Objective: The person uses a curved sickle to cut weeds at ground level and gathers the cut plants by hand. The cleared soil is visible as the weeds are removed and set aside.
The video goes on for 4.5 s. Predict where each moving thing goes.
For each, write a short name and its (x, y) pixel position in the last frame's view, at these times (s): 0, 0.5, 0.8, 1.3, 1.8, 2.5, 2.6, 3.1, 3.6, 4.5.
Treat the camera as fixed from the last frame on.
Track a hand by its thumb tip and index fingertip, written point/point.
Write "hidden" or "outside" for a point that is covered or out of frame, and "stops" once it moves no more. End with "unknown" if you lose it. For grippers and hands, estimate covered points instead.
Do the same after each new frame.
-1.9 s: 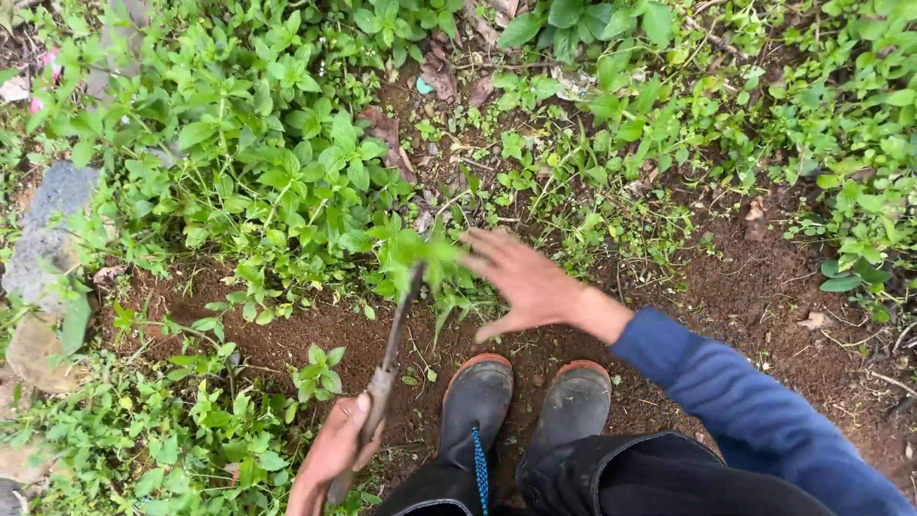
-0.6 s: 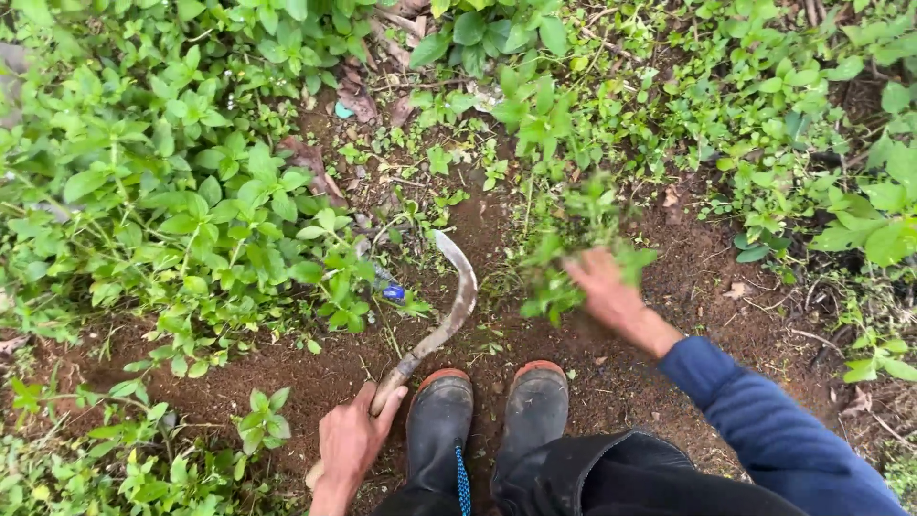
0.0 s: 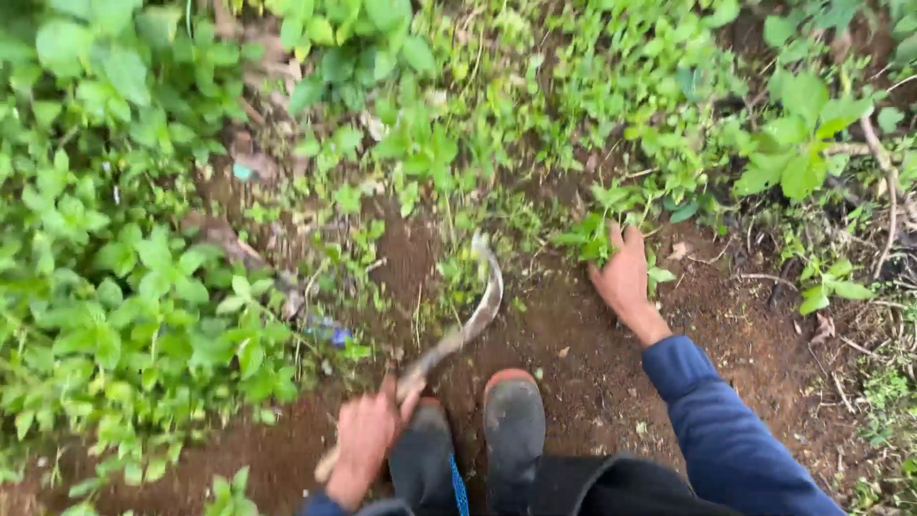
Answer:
curved sickle with wooden handle: (446, 345) (432, 378) (406, 351) (421, 350) (486, 293) (470, 323) (490, 290) (439, 325) (425, 356) (476, 331)
bunch of cut green weeds: (602, 241) (515, 248) (503, 249) (573, 302) (655, 270) (635, 289) (636, 278) (633, 280) (635, 282) (641, 283)
left hand: (425, 386)/(394, 383) (406, 421)/(397, 433) (394, 399)/(389, 407) (399, 400)/(380, 399) (465, 329)/(436, 336) (462, 350)/(428, 343) (472, 333)/(443, 331) (416, 382)/(390, 371) (411, 397)/(381, 395) (458, 363)/(421, 360)
right hand: (590, 254)/(607, 216) (511, 287)/(487, 239) (497, 302)/(488, 250) (577, 334)/(564, 329) (620, 291)/(645, 274) (609, 303)/(626, 272) (609, 304)/(626, 272) (614, 309)/(625, 272) (614, 301)/(624, 271) (608, 300)/(632, 282)

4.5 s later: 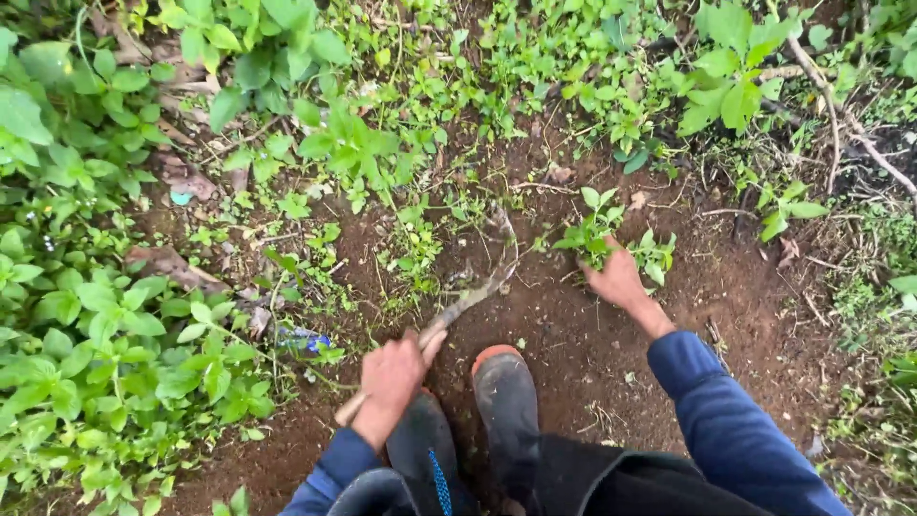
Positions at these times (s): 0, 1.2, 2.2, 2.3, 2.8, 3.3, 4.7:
curved sickle with wooden handle: (453, 311) (396, 360) (403, 348) (409, 329) (397, 342) (391, 385) (287, 465)
bunch of cut green weeds: (609, 236) (598, 232) (592, 228) (592, 228) (596, 228) (594, 232) (388, 296)
left hand: (439, 345)/(403, 349) (380, 400)/(346, 411) (388, 391)/(361, 405) (394, 390)/(366, 410) (374, 402)/(371, 389) (384, 417)/(357, 429) outside
right hand: (579, 258)/(601, 237) (575, 254)/(600, 219) (570, 258)/(590, 231) (571, 258)/(589, 235) (576, 251)/(595, 215) (576, 254)/(593, 215) (366, 367)/(354, 294)

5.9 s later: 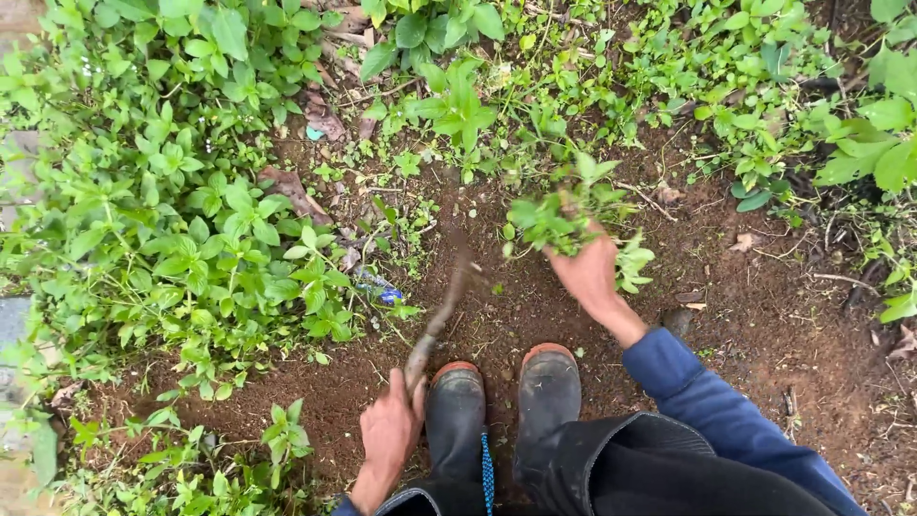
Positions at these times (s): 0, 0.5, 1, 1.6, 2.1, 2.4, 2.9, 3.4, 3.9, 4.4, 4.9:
curved sickle with wooden handle: (428, 338) (411, 327) (436, 321) (483, 287) (463, 288) (486, 239) (459, 280) (553, 237) (540, 216) (492, 240) (486, 299)
bunch of cut green weeds: (573, 222) (527, 251) (591, 252) (705, 279) (701, 280) (703, 277) (697, 275) (695, 275) (697, 275) (699, 267) (696, 253)
left hand: (420, 384)/(404, 389) (405, 389)/(398, 396) (409, 374)/(395, 359) (471, 317)/(448, 325) (449, 327)/(424, 327) (467, 288)/(452, 293) (449, 324)/(429, 333) (534, 269)/(508, 284) (524, 253)/(498, 264) (472, 282)/(456, 293) (450, 339)/(438, 339)
right hand: (541, 242)/(557, 216) (541, 271)/(511, 239) (588, 281)/(571, 250) (678, 327)/(709, 313) (675, 320)/(717, 286) (676, 319)/(719, 286) (678, 322)/(716, 289) (676, 323)/(714, 287) (676, 323)/(713, 289) (671, 317)/(713, 285) (662, 293)/(688, 286)

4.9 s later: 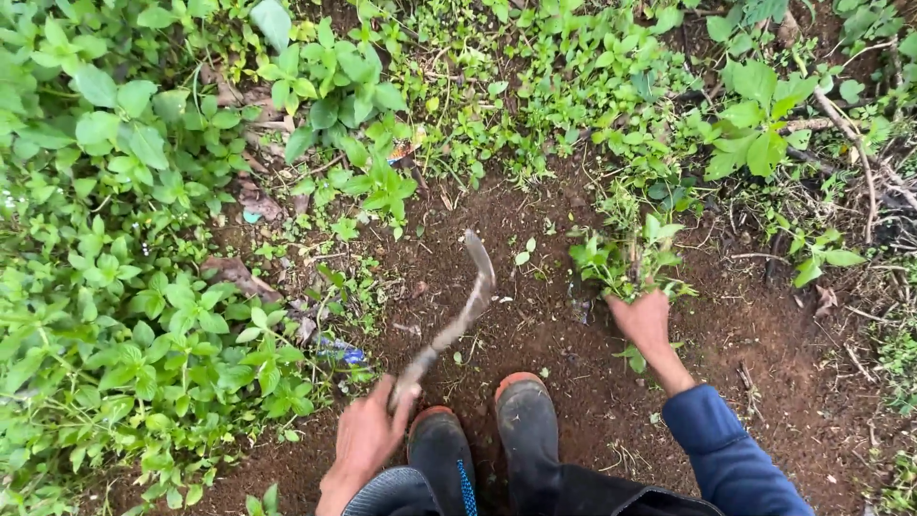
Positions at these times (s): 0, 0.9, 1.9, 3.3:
curved sickle with wooden handle: (440, 343) (412, 261) (369, 280) (351, 353)
bunch of cut green weeds: (628, 258) (620, 255) (508, 262) (497, 269)
left hand: (410, 390)/(401, 392) (400, 309)/(383, 306) (374, 333)/(365, 327) (370, 405)/(353, 385)
right hand: (607, 300)/(629, 289) (583, 302)/(602, 290) (486, 294)/(499, 267) (442, 301)/(481, 255)

